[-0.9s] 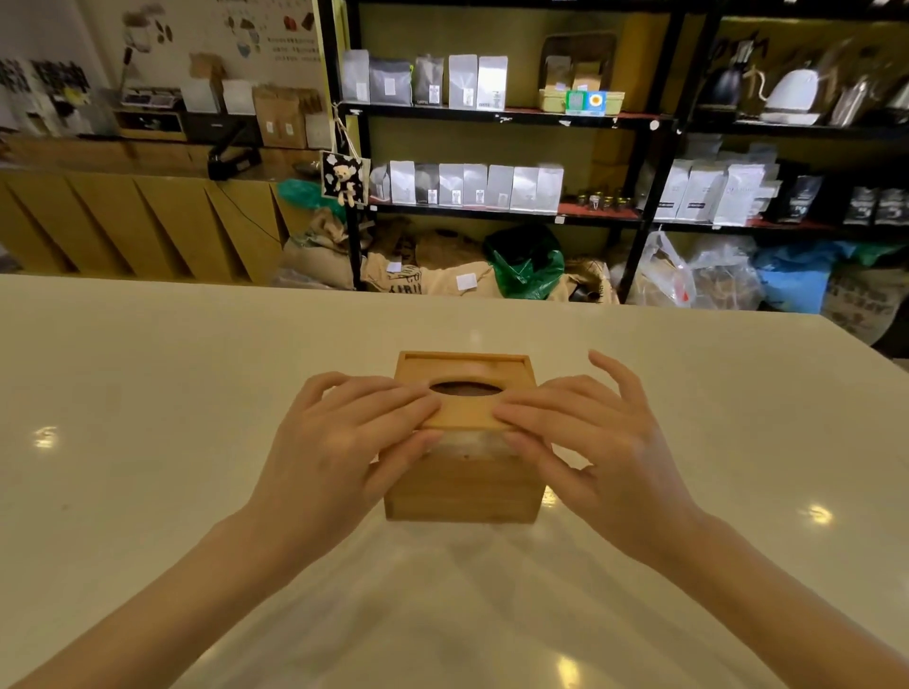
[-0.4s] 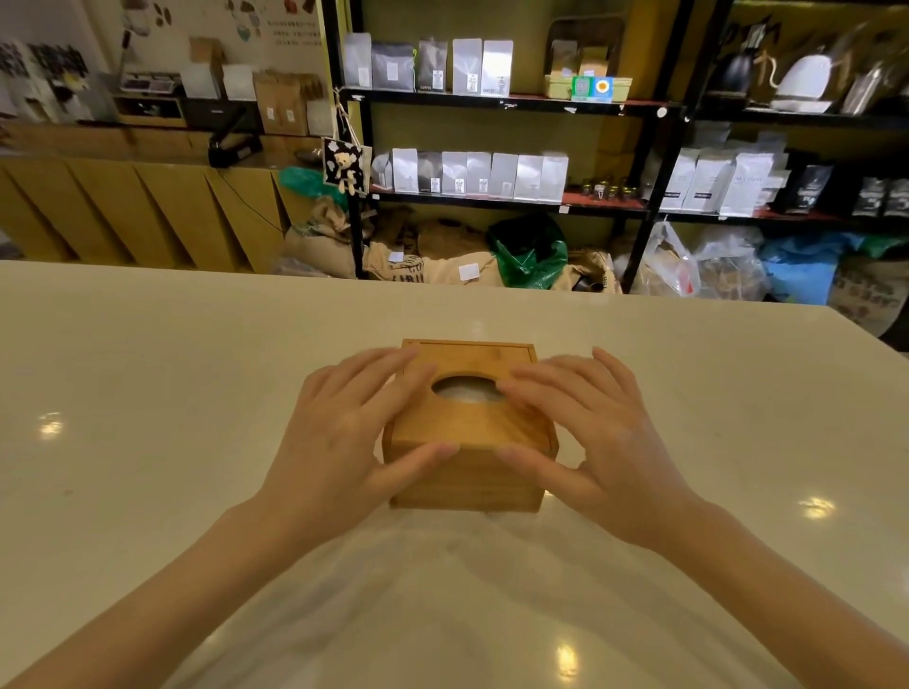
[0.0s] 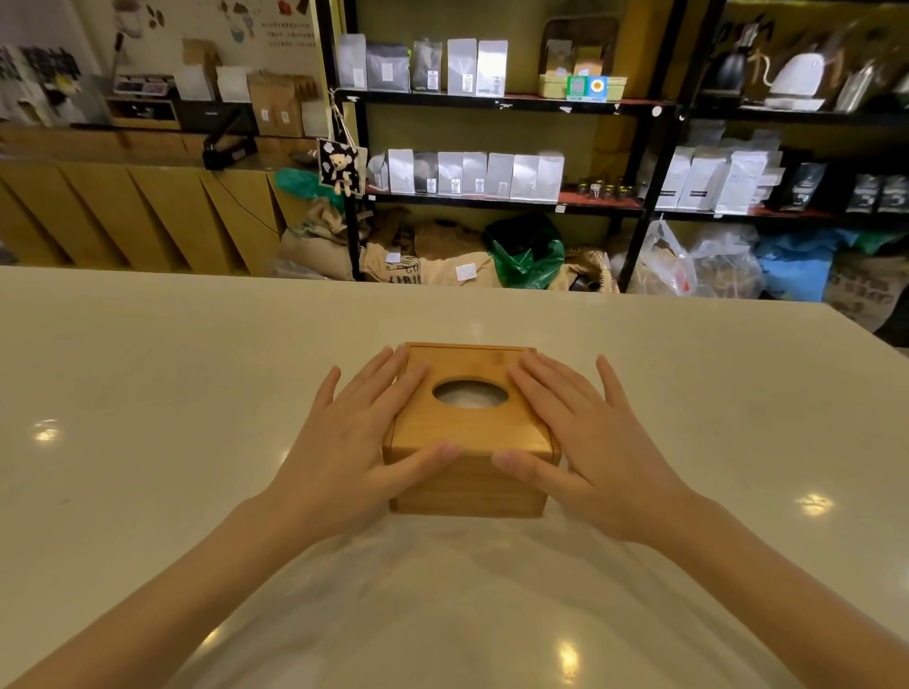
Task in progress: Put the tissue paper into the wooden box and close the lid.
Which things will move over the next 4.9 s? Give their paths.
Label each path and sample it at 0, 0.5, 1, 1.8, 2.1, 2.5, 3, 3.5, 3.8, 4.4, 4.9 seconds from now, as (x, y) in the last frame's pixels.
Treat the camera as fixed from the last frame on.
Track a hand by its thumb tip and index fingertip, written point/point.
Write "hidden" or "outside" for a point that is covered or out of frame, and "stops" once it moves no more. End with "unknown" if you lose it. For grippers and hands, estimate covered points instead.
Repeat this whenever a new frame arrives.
white tissue paper: (470, 398) (470, 398) (453, 398) (464, 398) (465, 395) (470, 387) (474, 381) (477, 373) (482, 369) stops
left hand: (452, 449)/(430, 347) (449, 453)/(433, 346) (451, 451)/(432, 346) (454, 450)/(433, 342) (455, 449)/(435, 345) (454, 452)/(439, 344) (463, 452)/(458, 353) (476, 452)/(465, 354) (487, 388)/(499, 358) (459, 363)/(458, 356) (448, 335)/(450, 342)
right hand: (507, 452)/(506, 354) (464, 389)/(446, 385) (436, 400)/(438, 408) (441, 375)/(437, 377) (448, 371)/(437, 363) (477, 349)/(476, 326) (487, 359)/(473, 364) (496, 347)/(476, 346) (491, 365)/(485, 330) (513, 358)/(508, 350) (519, 348)/(508, 334)

